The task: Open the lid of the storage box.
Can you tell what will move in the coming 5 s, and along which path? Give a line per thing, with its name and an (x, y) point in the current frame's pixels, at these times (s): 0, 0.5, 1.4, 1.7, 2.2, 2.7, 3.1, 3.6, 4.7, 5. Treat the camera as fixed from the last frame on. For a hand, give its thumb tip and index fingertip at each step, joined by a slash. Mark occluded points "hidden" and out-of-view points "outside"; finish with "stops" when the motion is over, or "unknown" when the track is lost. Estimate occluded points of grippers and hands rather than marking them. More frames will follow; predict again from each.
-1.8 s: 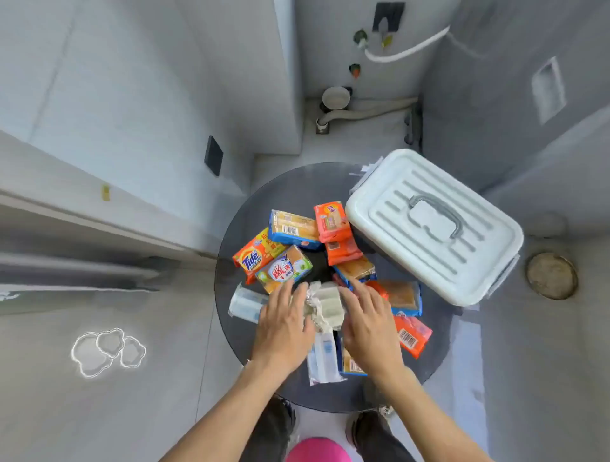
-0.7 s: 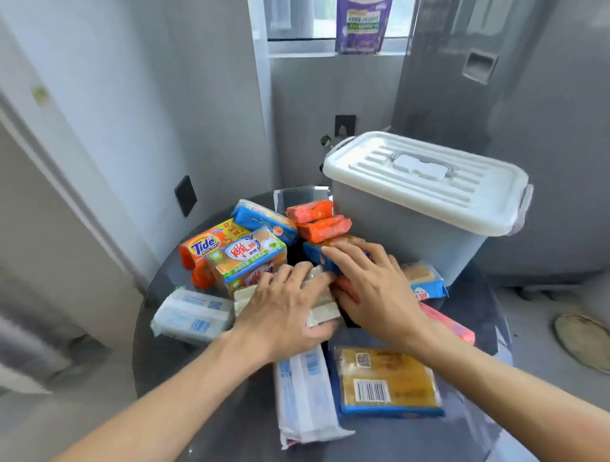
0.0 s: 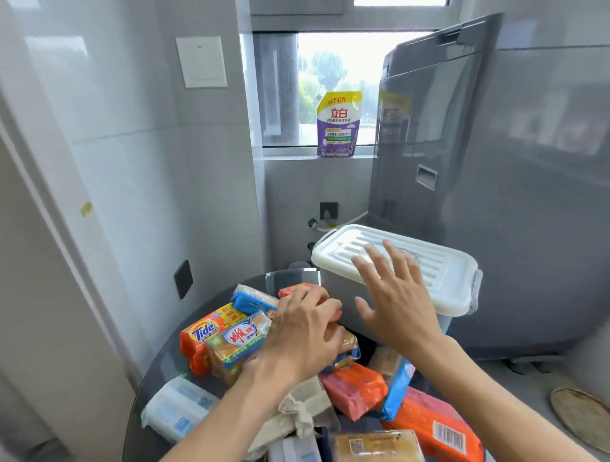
white box lid with grey handle: (405, 267) (400, 277) (390, 274) (392, 276) (392, 275) (395, 275) (395, 275) (395, 272) (496, 227) (536, 226)
light blue storage box: (357, 305) (357, 305) (357, 305) (357, 305) (357, 305) (357, 305) (357, 305) (357, 305) (393, 297) (383, 243)
left hand: (345, 325)/(342, 307) (327, 255)/(317, 259) (372, 269)/(377, 263) (373, 270)/(380, 265) (371, 270)/(380, 263) (348, 264)/(321, 254) (349, 264)/(324, 250) (347, 265)/(323, 248) (371, 310)/(379, 294) (347, 286)/(366, 287)
right hand: (364, 301)/(361, 262) (390, 315)/(381, 291) (435, 277)/(430, 267) (467, 282)/(484, 295) (494, 296)/(480, 311) (461, 284)/(467, 302) (458, 282)/(465, 301) (454, 285)/(461, 287) (541, 275)/(558, 262) (579, 283)/(589, 271)

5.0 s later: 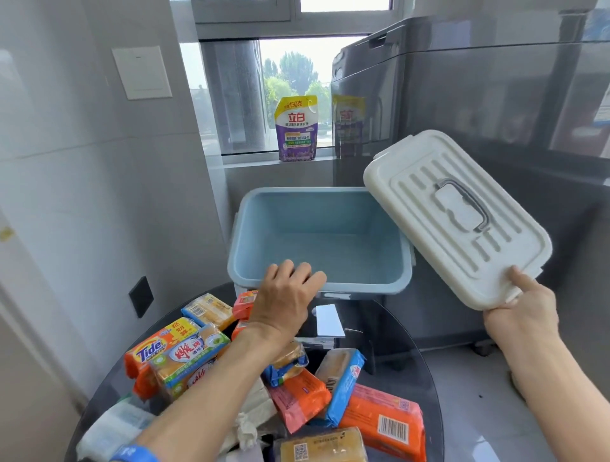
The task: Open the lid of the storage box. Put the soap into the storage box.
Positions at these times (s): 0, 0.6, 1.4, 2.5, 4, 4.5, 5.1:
white box lid with grey handle: (457, 217) (378, 294) (347, 354) stops
light blue storage box: (322, 244) (281, 193) (345, 287) stops
yellow soap in blue-edged wrapper: (287, 362) (287, 362) (287, 362) (287, 362) (249, 273) (262, 236) (313, 283)
orange wrapped soap bar: (299, 398) (299, 398) (299, 398) (299, 398) (276, 384) (347, 290) (348, 280)
left hand: (289, 290)/(308, 290) (251, 256)/(274, 247) (319, 291)/(330, 288) (284, 293)/(285, 279) (241, 282)/(250, 267) (273, 227)/(275, 225) (304, 279)/(301, 277)
right hand: (501, 268)/(510, 255) (431, 300)/(443, 287) (442, 318)/(435, 333) (365, 299)/(364, 289) (258, 414)/(291, 382) (352, 271)/(345, 275) (345, 266)/(346, 284)

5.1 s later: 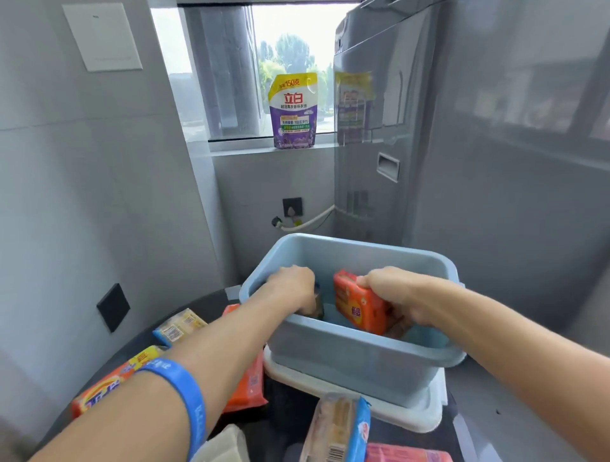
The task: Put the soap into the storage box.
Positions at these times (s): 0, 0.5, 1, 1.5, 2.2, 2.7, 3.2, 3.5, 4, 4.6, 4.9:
yellow soap in blue-edged wrapper: (315, 305) (304, 300) (293, 295) stops
orange wrapped soap bar: (360, 302) (315, 302) stops
orange wrapped soap bar: (232, 311) (232, 311) (232, 311) (242, 320) (196, 300) (197, 326) (329, 260) (332, 294) (329, 304) stops
tan soap in blue and clear wrapper: (338, 431) (338, 431) (338, 431) (338, 431) outside (307, 399) (382, 253) (379, 284) (349, 309) (342, 305) (341, 307)
left hand: (304, 297)/(301, 295) (287, 291)/(290, 292) (248, 279)/(256, 275) (254, 333)/(236, 320) (175, 295)/(195, 301) (178, 278)/(232, 287) (340, 242)/(337, 259) (334, 286)/(317, 293) (331, 310)/(327, 300) (308, 311)/(323, 299) (310, 299)/(322, 292)
right hand: (356, 283)/(357, 307) (330, 317)/(321, 321) (341, 274)/(333, 270) (301, 418)/(329, 401) (282, 418)/(289, 389) (308, 367)/(279, 356) (369, 226)/(366, 235) (357, 255)/(363, 260) (332, 306)/(343, 308) (344, 325)/(353, 327) (350, 316)/(359, 321)

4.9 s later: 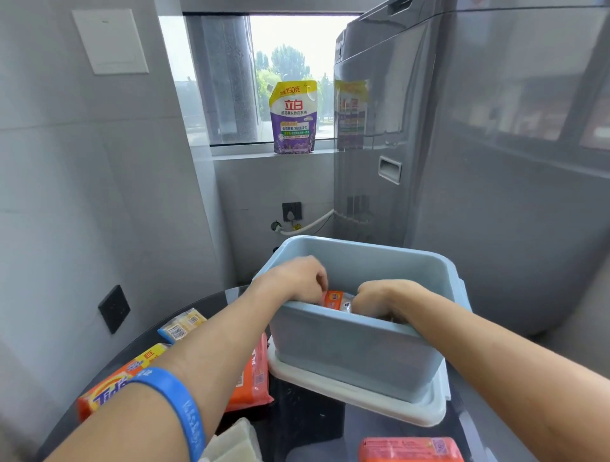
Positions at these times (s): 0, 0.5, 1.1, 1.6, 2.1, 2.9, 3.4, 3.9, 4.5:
tan soap in blue and clear wrapper: (348, 304) (349, 314) (352, 338) stops
orange wrapped soap bar: (253, 379) (251, 385) (250, 363) (222, 286) (384, 268) (375, 304) (371, 319) stops
large orange wrapped soap bar: (410, 451) (410, 451) outside (407, 368) (405, 266) (382, 304) hidden hidden hidden
yellow soap in blue-edged wrapper: (184, 327) (184, 327) (184, 327) (184, 327) (184, 327) (184, 327) (184, 327) (184, 327) (186, 339)
left hand: (318, 297)/(328, 290) (256, 355)/(253, 342) (266, 344)/(230, 345) (212, 271)/(256, 277) (391, 254)/(397, 270) (357, 301)/(354, 299) (326, 269)/(336, 262) (193, 415)/(186, 357) (218, 354)/(204, 335)
right hand: (357, 312)/(366, 318) (321, 356)/(298, 344) outside/(378, 440) (423, 363)/(370, 346) (398, 259)/(389, 266) (385, 313)/(395, 318) (374, 256)/(357, 255) (254, 377)/(242, 374) (259, 392)/(247, 390)

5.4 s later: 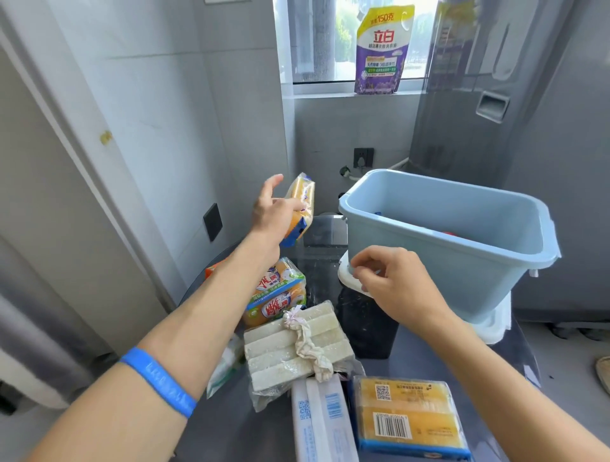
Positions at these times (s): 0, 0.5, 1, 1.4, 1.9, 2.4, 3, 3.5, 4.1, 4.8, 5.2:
light blue storage box: (444, 240) (444, 240) (444, 240) (439, 246) (436, 253) (431, 260) stops
yellow soap in blue-edged wrapper: (298, 208) (469, 194) (539, 210) (520, 234) (500, 259) (500, 259) (500, 259) hidden hidden hidden hidden
wide yellow soap pack with barcode: (408, 415) (408, 415) (408, 415) (408, 415) (408, 415) (408, 415) (427, 352) (394, 196) (359, 209) (352, 223) (352, 223)
left hand: (302, 203)/(289, 178) (472, 237)/(449, 164) (421, 262)/(438, 240) (418, 259)/(438, 239) (381, 242)/(373, 242) (356, 264)/(369, 235) (352, 243)/(359, 221) (354, 239)/(359, 215) (355, 238)/(361, 225) (300, 255)/(303, 234) (208, 308)/(216, 301)
right hand: (361, 269)/(350, 271) (453, 200)/(453, 203) (522, 197)/(561, 172) (489, 235)/(491, 231) (486, 230)/(494, 236) (387, 341)/(387, 332) (434, 384)/(426, 321) (391, 171)/(374, 200) (359, 226)/(364, 229) (334, 304)/(324, 283) (294, 398)/(327, 400)

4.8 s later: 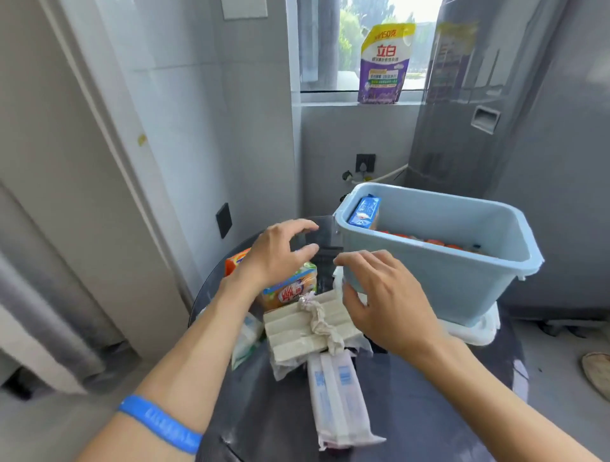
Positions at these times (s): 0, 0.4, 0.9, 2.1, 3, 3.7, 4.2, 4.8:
white soap bars in knotted clear bag: (311, 327) (311, 327) (323, 320) (441, 213) (404, 226) (394, 232) (393, 233) (370, 234)
left hand: (315, 245)/(317, 227) (231, 293)/(238, 286) (319, 350)/(330, 285) (388, 204)/(386, 197) (386, 202)/(388, 201) (386, 216)/(384, 209) (385, 221)/(380, 222) (297, 246)/(285, 234)
right hand: (348, 285)/(339, 268) (312, 367)/(340, 368) (336, 330)/(373, 336) (446, 177)/(439, 186) (399, 204)/(393, 213) (395, 232)/(412, 251) (390, 230)/(411, 236) (350, 225)/(349, 229)

